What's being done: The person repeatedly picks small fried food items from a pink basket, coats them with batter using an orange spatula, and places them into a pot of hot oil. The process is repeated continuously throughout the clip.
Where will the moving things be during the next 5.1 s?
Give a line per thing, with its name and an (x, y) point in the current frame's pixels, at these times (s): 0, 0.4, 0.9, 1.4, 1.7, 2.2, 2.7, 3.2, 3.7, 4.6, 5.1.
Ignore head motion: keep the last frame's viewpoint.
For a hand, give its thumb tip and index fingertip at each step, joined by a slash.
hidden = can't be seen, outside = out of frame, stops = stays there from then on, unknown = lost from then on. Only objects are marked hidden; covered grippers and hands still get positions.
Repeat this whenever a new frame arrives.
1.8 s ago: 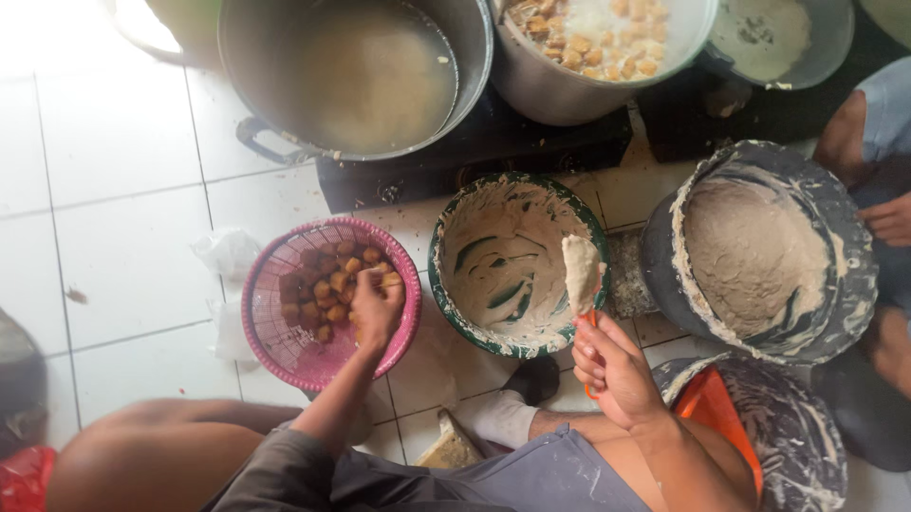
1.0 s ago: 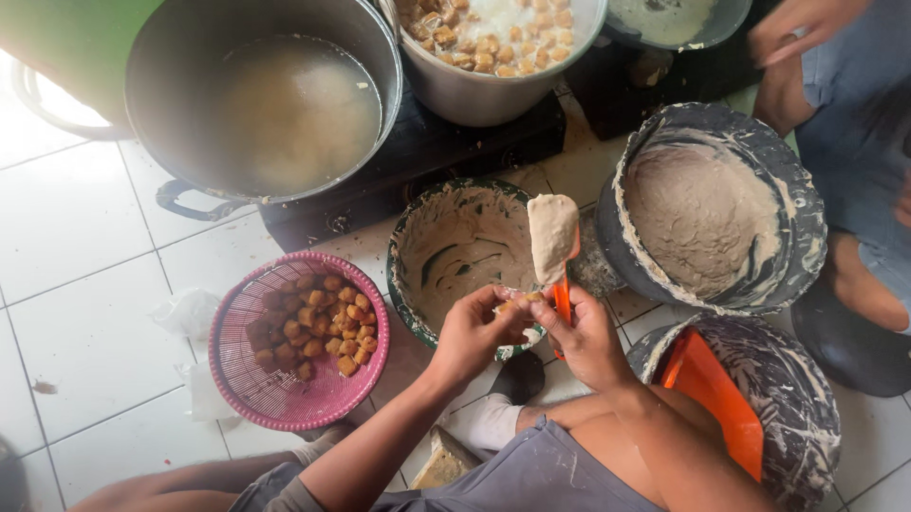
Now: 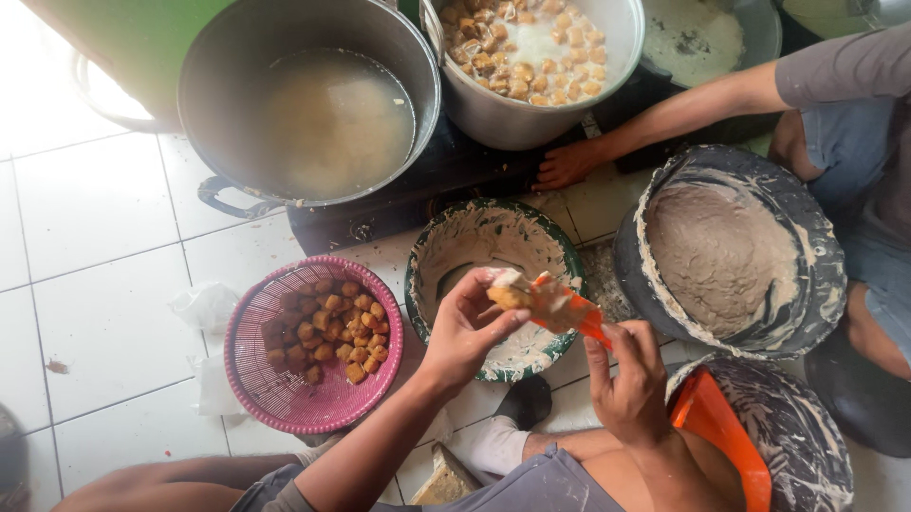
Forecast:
orange spatula: (572, 310) (602, 301) (577, 307) (515, 322) (455, 350) (507, 323) (548, 300) (560, 298) (529, 305) (531, 306) (577, 300)
fried tofu piece: (510, 293) (489, 273) hidden hidden hidden hidden hidden hidden hidden hidden hidden
fried tofu piece: hidden hidden hidden hidden hidden hidden (512, 333) (515, 352) (502, 303) (455, 288) (516, 129)
left hand: (522, 311)/(514, 279) (505, 265)/(500, 263) (373, 273)/(359, 253) (379, 368)/(352, 357) (370, 359)/(348, 347) (377, 373)/(356, 361) (507, 340)/(502, 328) (509, 347)/(520, 349) (501, 316)/(504, 299) (462, 311)/(459, 292) (498, 162)/(485, 154)
right hand: (591, 337)/(600, 324) (612, 330)/(601, 326) (589, 335)/(567, 341) (517, 321)/(516, 316) (449, 353)/(438, 348) (521, 341)/(512, 340) (509, 346)/(522, 334) (534, 345)/(537, 335) (554, 334)/(537, 334) (560, 339)/(538, 350) (594, 321)/(561, 340)

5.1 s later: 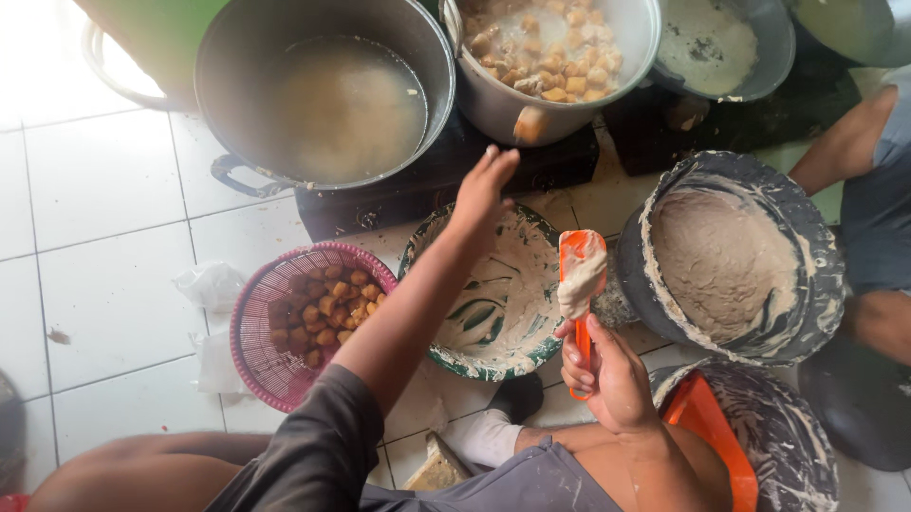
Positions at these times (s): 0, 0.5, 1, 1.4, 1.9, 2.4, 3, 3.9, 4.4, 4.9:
orange spatula: (581, 296) (588, 312) (569, 306) (562, 304) (570, 312) (553, 315) (563, 316) (585, 294) (512, 329) (474, 308)
fried tofu piece: hidden hidden hidden (519, 340) (531, 353) (509, 322) (531, 320) (534, 105) hidden hidden
left hand: (510, 156)/(497, 149) (327, 317)/(313, 310) (350, 286)/(343, 275) (509, 351)/(519, 328) (521, 358)/(529, 332) (509, 314)/(508, 323) (514, 351)/(518, 298) (520, 133)/(502, 106) (347, 331)/(319, 307) (377, 368)/(353, 348)
right hand: (597, 317)/(563, 334) (605, 337)/(574, 353) (579, 335)/(554, 348) (529, 358)/(535, 345) (540, 361)/(544, 352) (553, 347)/(534, 355) (571, 338)/(567, 331) (593, 328)/(578, 327) (536, 354)/(526, 344) (474, 309)/(463, 292)

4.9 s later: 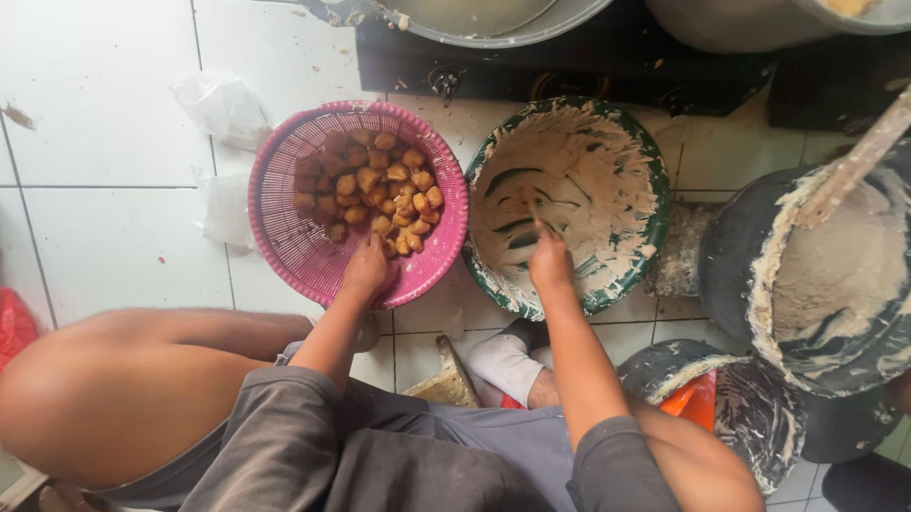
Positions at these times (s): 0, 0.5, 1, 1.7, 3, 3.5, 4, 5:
orange spatula: (538, 225) (494, 245) (643, 256) (683, 277) (653, 308) (704, 287) (724, 286) (514, 244)
fried tofu piece: hidden hidden (593, 298) (630, 330) (621, 279) (575, 243) outside hidden
left hand: (407, 254)/(383, 223) (400, 237)/(390, 225) (563, 297)/(570, 290) (615, 331)/(621, 302) (599, 271)/(634, 248) (566, 268)/(565, 220) (645, 55)/outside (480, 276)/(470, 275)
right hand: (538, 227)/(530, 201) (489, 257)/(478, 240) (618, 302)/(615, 292) (630, 323)/(633, 308) (674, 344)/(679, 324) (695, 329)/(657, 318) (719, 320)/(676, 308) (520, 245)/(508, 230)

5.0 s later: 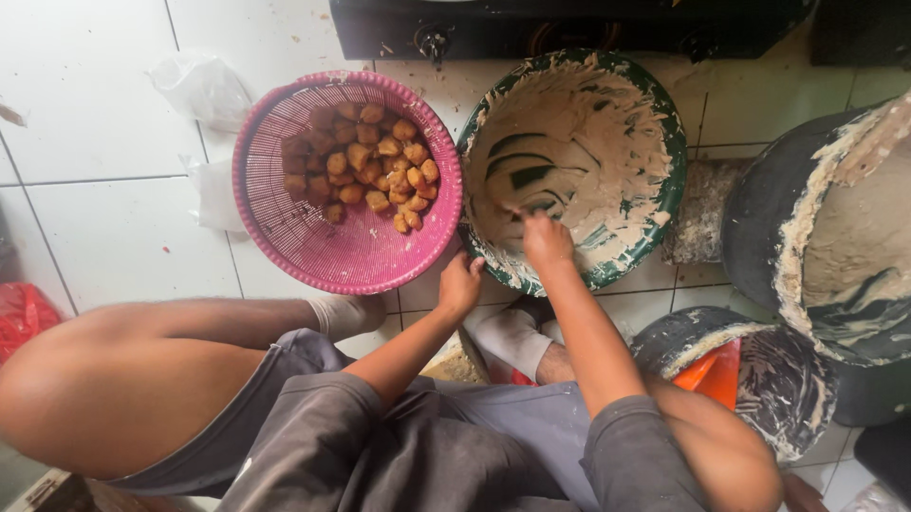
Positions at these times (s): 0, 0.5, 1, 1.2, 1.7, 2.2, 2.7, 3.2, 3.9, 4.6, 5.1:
orange spatula: (520, 213) (509, 239) (629, 247) (644, 242) (641, 226) (706, 238) (678, 240) (698, 271) (661, 233) (746, 242) (584, 226)
fried tofu piece: hidden hidden hidden hidden (593, 243) (612, 285) (624, 234) (645, 236) (625, 227) hidden hidden
left hand: (486, 248)/(476, 247) (496, 244)/(490, 237) (413, 202)/(380, 165) (395, 200)/(390, 174) (614, 247)/(603, 239) (603, 286)/(602, 289) (628, 250)/(621, 202) (653, 284)/(659, 216) (605, 232)/(641, 210) (613, 31)/outside (398, 231)/(379, 175)
right hand: (526, 214)/(513, 198) (521, 257)/(507, 246) (634, 282)/(616, 277) (638, 276)/(621, 273) (580, 286)/(603, 260) (657, 281)/(644, 281) (674, 284)/(635, 273) (700, 304)/(714, 289) (673, 288)/(640, 272) (742, 276)/(693, 267) (596, 247)/(590, 227)

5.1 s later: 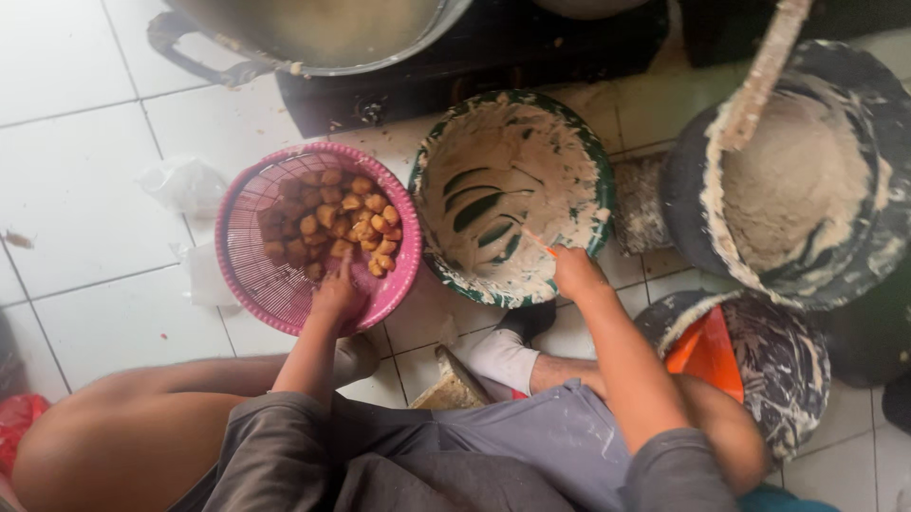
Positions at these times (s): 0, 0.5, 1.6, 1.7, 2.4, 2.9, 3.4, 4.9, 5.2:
orange spatula: (538, 243) (442, 240) (595, 220) (595, 222) (562, 233) (590, 224) (597, 235) (656, 213) (527, 233)
fried tofu piece: hidden hidden (551, 247) (554, 258) (520, 222) (555, 245) (512, 211) hidden hidden
left hand: (374, 283)/(348, 237) (374, 262)/(337, 226) (538, 273)/(536, 254) (535, 287)/(534, 266) (522, 205)/(519, 211) (548, 275)/(555, 209) (533, 235)/(533, 197) (418, 174)/(416, 154) (335, 256)/(326, 240)
right hand: (554, 258)/(544, 243) (455, 232)/(446, 216) (551, 274)/(552, 252) (566, 268)/(557, 261) (585, 256)/(545, 276) (604, 255)/(593, 242) (618, 263)/(633, 248) (659, 239)/(618, 240) (538, 248)/(530, 233)

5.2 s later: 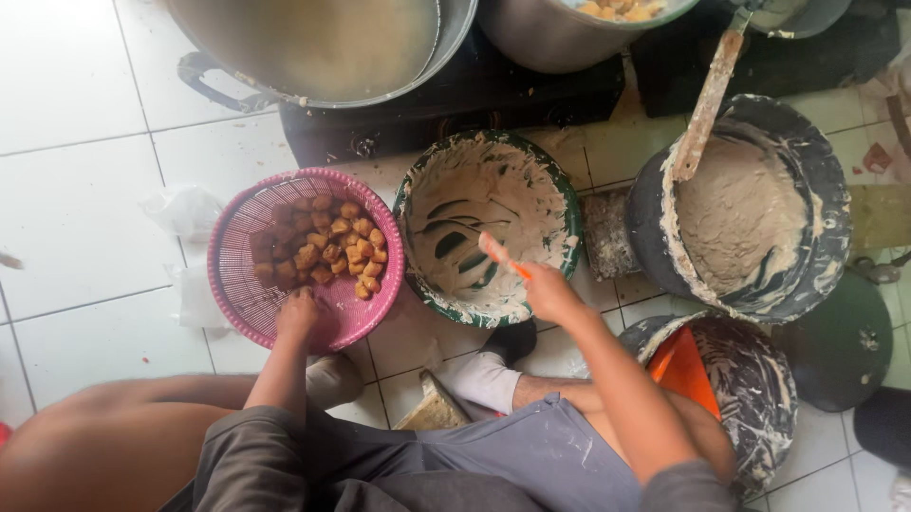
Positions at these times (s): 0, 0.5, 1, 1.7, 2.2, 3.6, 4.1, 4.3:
orange spatula: (507, 260) (493, 222) (424, 259) (592, 241) (576, 263) (586, 265) (587, 267) (597, 260)
fried tofu piece: hidden hidden hidden hidden (456, 254) (541, 304) (537, 296) (540, 304)
left hand: (325, 282)/(317, 269) (414, 249)/(381, 221) (419, 253)/(385, 224) (319, 260)/(309, 235) (444, 233)/(460, 224) (545, 325)/(532, 293) (531, 296)/(530, 290) (532, 313)/(531, 297)
right hand: (517, 274)/(509, 261) (485, 243)/(492, 216) (406, 245)/(403, 229) (600, 278)/(586, 271) (548, 310)/(545, 295) (555, 306)/(551, 299) (547, 309)/(551, 297) (562, 300)/(563, 291)

